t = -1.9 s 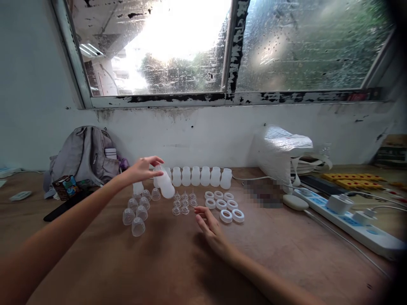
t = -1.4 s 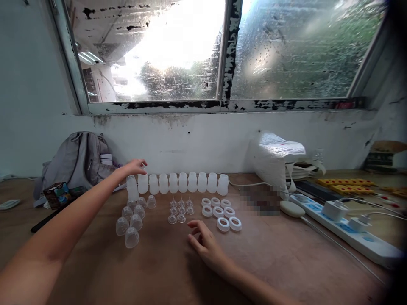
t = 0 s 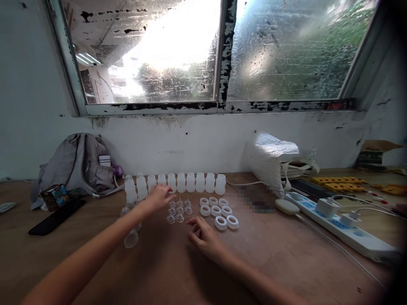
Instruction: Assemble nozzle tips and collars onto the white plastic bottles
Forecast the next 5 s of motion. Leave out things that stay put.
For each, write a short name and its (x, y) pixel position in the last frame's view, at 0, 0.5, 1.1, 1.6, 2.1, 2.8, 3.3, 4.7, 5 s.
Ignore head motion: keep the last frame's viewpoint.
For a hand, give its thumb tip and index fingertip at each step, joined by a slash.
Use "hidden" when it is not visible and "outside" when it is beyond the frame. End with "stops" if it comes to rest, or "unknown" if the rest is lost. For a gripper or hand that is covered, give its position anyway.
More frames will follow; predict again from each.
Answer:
white collar ring: (205, 210) (205, 210) (193, 217) (182, 237) (184, 233) (190, 229) (191, 233) (186, 231) (194, 226)
clear nozzle tip: (179, 218) (184, 222) (185, 237) (181, 237) (183, 233) (190, 229) (191, 233) (187, 231) (197, 227)
left hand: (175, 197)/(172, 193) (183, 218)/(183, 218) (183, 235)/(189, 227) (173, 223)/(177, 220) (182, 223)/(180, 226) (192, 246)/(191, 223) (191, 251)/(193, 231) (185, 229)/(187, 225) (166, 195)/(164, 189)
right hand: (194, 235)/(188, 227) (211, 212)/(209, 206) (196, 219)/(196, 219) (185, 246)/(180, 225) (187, 241)/(182, 225) (192, 226)/(194, 223) (195, 230)/(192, 223) (186, 238)/(182, 223) (192, 232)/(192, 220)

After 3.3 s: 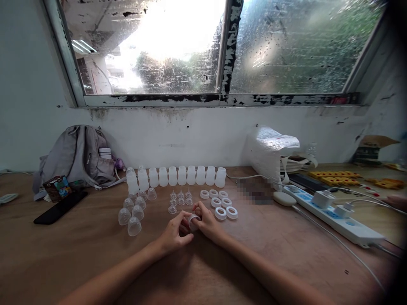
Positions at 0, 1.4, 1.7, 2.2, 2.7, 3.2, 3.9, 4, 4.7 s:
white plastic bottle: (153, 177) (153, 177) (153, 177) (156, 179) (180, 224) (181, 220) (173, 228) stops
white collar ring: (193, 221) (189, 220) (196, 215) (194, 215) (196, 208) (195, 208) (189, 220) (188, 220) (189, 223)
clear nozzle tip: (193, 221) (189, 220) (198, 216) (196, 216) (202, 209) (201, 208) (194, 219) (194, 219) (195, 223)
left hand: (193, 238)/(195, 219) (187, 217)/(189, 214) (168, 186)/(167, 180) (158, 172)/(155, 172) (183, 217)/(180, 202) (185, 231)/(185, 211) (174, 228)/(176, 218) (174, 229)/(176, 219) (176, 234)/(178, 221)
right hand: (196, 219)/(194, 212) (188, 226)/(185, 212) (194, 220)/(194, 210) (193, 222)/(192, 203) (196, 213)/(199, 203) (197, 215)/(197, 203) (192, 228)/(188, 211) (193, 231)/(188, 213) (195, 217)/(200, 225)

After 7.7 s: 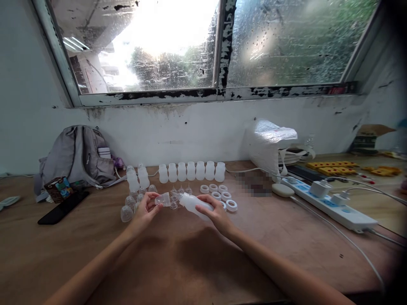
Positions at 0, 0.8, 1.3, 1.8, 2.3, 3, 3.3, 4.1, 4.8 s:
white plastic bottle: (199, 208) (195, 220) (194, 228) (187, 214) (160, 173) (153, 176) stops
white collar ring: (185, 200) (178, 221) (179, 227) (177, 201) (157, 161) hidden hidden hidden hidden
clear nozzle tip: (180, 197) (171, 220) (171, 227) hidden hidden hidden hidden hidden hidden
clear dome cap: (163, 200) (171, 220) (171, 227) (174, 199) (156, 156) (152, 164) stops
left hand: (161, 204)/(158, 197) (172, 227)/(171, 216) (174, 236)/(175, 222) (178, 204)/(179, 192) (161, 160)/(160, 153) (154, 165)/(153, 161) (154, 166)/(153, 160) (178, 208)/(179, 204) (171, 211)/(177, 198)
right hand: (197, 205)/(197, 201) (193, 217)/(190, 214) (200, 218)/(192, 221) (194, 212)/(188, 204) (197, 207)/(195, 197) (195, 215)/(192, 208) (195, 216)/(191, 209) (195, 217)/(190, 211) (193, 220)/(190, 218)

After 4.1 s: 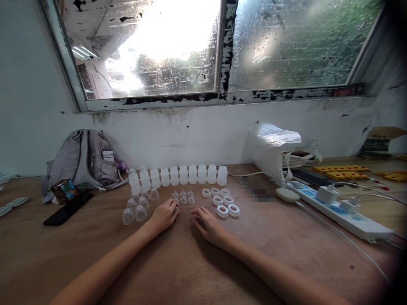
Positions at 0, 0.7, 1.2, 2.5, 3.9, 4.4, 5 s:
white collar ring: (223, 211) (223, 211) (223, 211) (186, 214) (187, 220) (190, 226) (189, 222)
clear nozzle tip: (174, 208) (174, 208) (174, 208) (185, 226) (186, 222) (189, 227) (189, 223)
left hand: (179, 211)/(180, 207) (172, 214)/(178, 201) (156, 213)/(157, 206) (181, 235)/(185, 235) (181, 225)/(188, 213) (187, 238)/(192, 217) (180, 242)/(188, 219)
right hand: (196, 221)/(191, 215) (194, 224)/(191, 222) (201, 213)/(198, 211) (192, 222)/(189, 213) (189, 223)/(188, 217) (194, 224)/(193, 221) (191, 219)/(193, 218)

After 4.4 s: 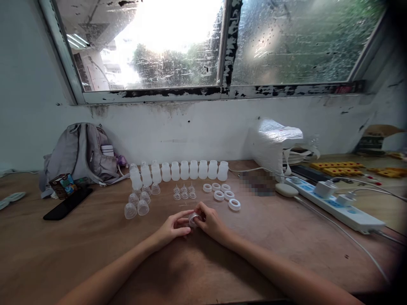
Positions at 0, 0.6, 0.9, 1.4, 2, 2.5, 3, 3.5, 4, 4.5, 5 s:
white plastic bottle: (166, 172) (166, 172) (166, 172) (166, 172) (166, 172) (166, 172) (166, 172) (167, 172) (170, 200) (177, 208) (179, 211)
white collar ring: (193, 220) (193, 216) (192, 219) (195, 221) (183, 217) (182, 222) (188, 212) (191, 206) (193, 203) (194, 201) (194, 207)
clear nozzle tip: (193, 221) (192, 217) (192, 219) (194, 221) (185, 218) (186, 222) (193, 213) (196, 208) (197, 204) (200, 201) (200, 205)
left hand: (192, 231)/(195, 211) (184, 236)/(192, 213) (183, 237)/(192, 217) (189, 233)/(194, 217) (183, 215)/(185, 213) (191, 229)/(188, 221) (185, 210)/(187, 202) (170, 168)/(169, 168) (172, 194)/(174, 196) (182, 216)/(180, 198) (180, 219)/(180, 203)
right hand: (197, 218)/(196, 215) (194, 214)/(196, 212) (194, 216)/(197, 215) (195, 218)/(194, 215) (189, 218)/(184, 215) (188, 222)/(193, 229) (197, 214)/(199, 221) (198, 210)/(199, 215) (201, 205)/(199, 208) (203, 203)/(203, 202) (201, 205)/(202, 208)

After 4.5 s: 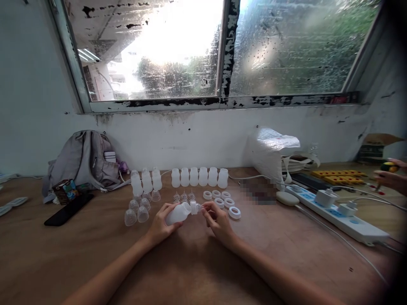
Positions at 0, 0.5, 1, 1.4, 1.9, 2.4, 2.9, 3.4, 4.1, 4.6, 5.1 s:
white plastic bottle: (177, 214) (179, 218) (180, 222) (181, 223) (182, 225) (182, 227) (187, 229) (180, 233) (187, 221) stops
white collar ring: (194, 208) (194, 214) (194, 221) (195, 221) (196, 223) (195, 223) (199, 228) (194, 216) (193, 207) (187, 212) (188, 210)
clear nozzle tip: (200, 208) (199, 212) (199, 220) (200, 220) hidden hidden hidden (200, 211) (196, 202) (187, 208) (189, 207)
clear dome cap: (130, 218) (130, 218) (130, 218) (130, 218) (130, 218) (130, 218) (130, 218) (130, 218) (130, 218) (130, 218) (139, 208)
left hand: (182, 222)/(180, 204) (180, 226)/(181, 210) (180, 231)/(183, 214) (181, 232)/(185, 216) (183, 234)/(186, 217) (183, 237)/(184, 220) (184, 237)/(188, 228) (181, 218)/(191, 229) (188, 233)/(188, 209) (192, 238)/(189, 223) (158, 212)/(161, 204)
right hand: (202, 209)/(202, 209) (201, 212)/(202, 215) (199, 214)/(205, 221) (200, 210)/(204, 224) (195, 220)/(194, 220) (195, 219)/(193, 219) (195, 220)/(196, 233) (199, 218)/(190, 212) (198, 213)/(191, 210) (189, 230)/(187, 220) (192, 241)/(189, 220)

